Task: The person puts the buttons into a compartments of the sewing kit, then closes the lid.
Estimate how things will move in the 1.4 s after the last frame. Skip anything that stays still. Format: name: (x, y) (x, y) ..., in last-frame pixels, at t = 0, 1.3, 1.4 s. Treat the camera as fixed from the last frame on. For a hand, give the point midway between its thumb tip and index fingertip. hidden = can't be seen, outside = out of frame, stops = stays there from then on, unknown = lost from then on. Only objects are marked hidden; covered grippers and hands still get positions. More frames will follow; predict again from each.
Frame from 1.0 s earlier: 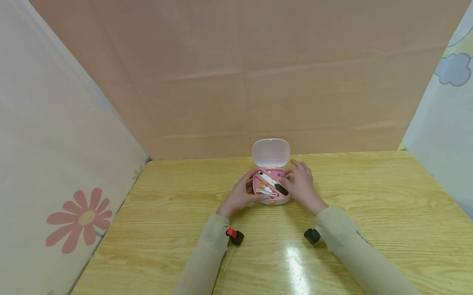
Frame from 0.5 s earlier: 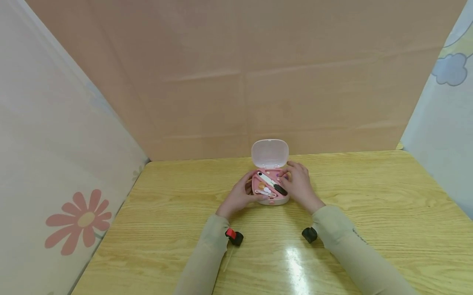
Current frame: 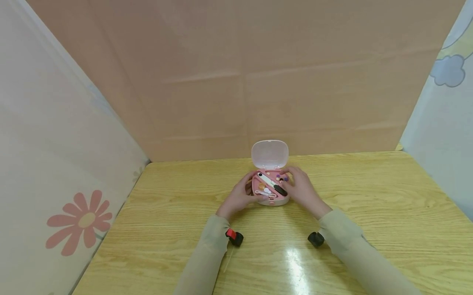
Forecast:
right hand: (286, 179) (313, 163) (313, 158)

